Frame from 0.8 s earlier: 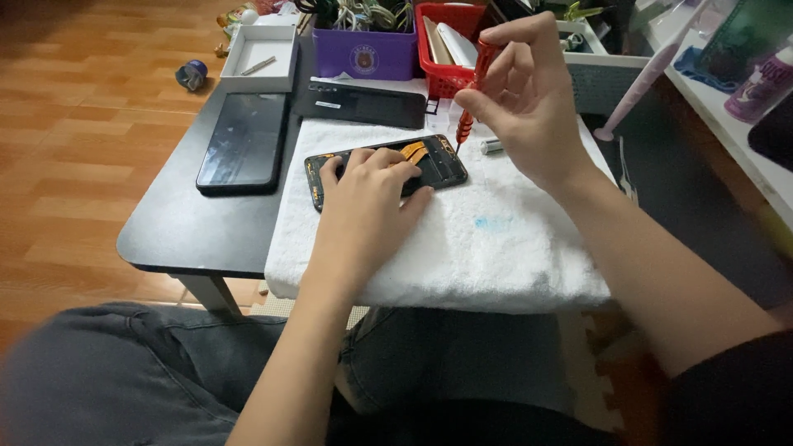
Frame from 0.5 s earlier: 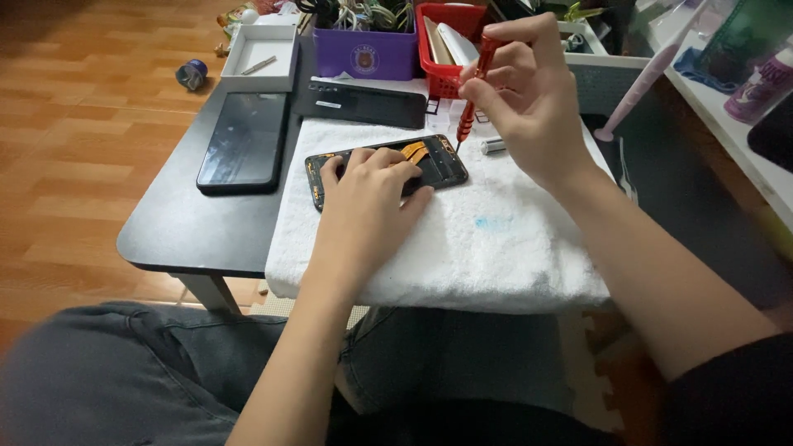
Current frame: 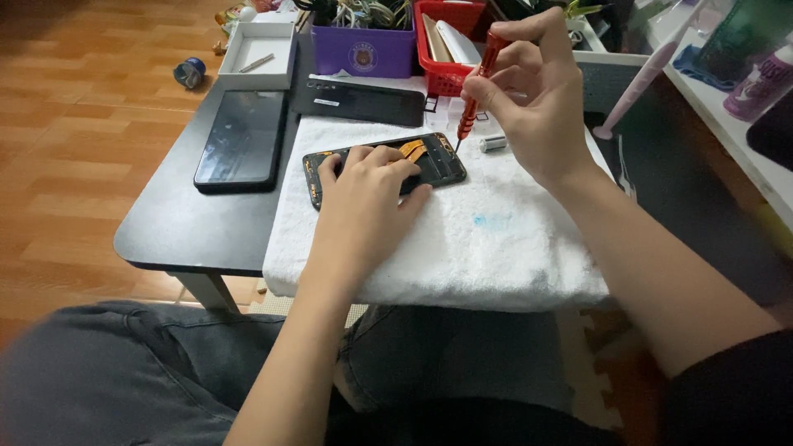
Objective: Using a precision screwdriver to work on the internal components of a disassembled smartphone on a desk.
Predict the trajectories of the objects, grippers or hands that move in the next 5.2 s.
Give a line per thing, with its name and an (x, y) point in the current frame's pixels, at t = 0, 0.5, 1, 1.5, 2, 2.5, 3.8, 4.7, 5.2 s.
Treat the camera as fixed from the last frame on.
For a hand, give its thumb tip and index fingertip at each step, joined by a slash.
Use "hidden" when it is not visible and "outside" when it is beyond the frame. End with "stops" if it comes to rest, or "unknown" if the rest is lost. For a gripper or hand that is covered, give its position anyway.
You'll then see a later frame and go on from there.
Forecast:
right hand: (467, 80)/(497, 38) (465, 78)/(485, 39) (460, 86)/(494, 34) (476, 74)/(507, 25) (478, 78)/(507, 30) (469, 84)/(501, 36) (468, 86)/(499, 38) (467, 82)/(498, 32) (479, 72)/(511, 27)

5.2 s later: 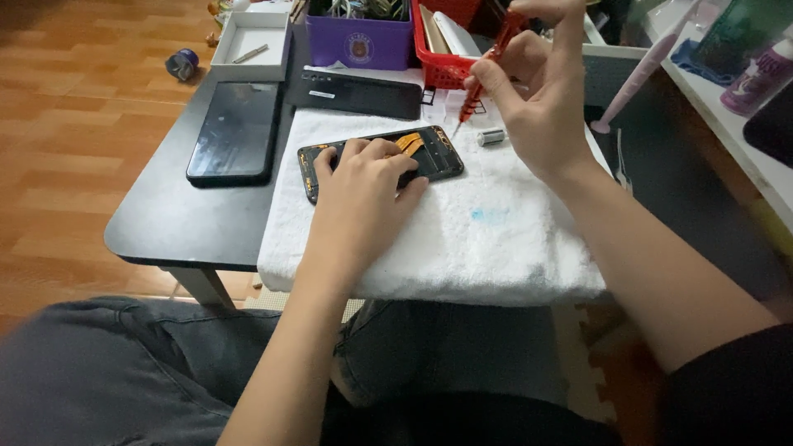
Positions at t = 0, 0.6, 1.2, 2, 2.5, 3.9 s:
red precision screwdriver: (484, 73) (479, 123) (473, 121) (474, 118) (480, 135) (486, 75)
right hand: (477, 64)/(510, 17) (455, 154)/(454, 148) (450, 133)/(459, 139) (441, 138)/(448, 136) (463, 141)/(457, 142) (495, 51)/(516, 24)

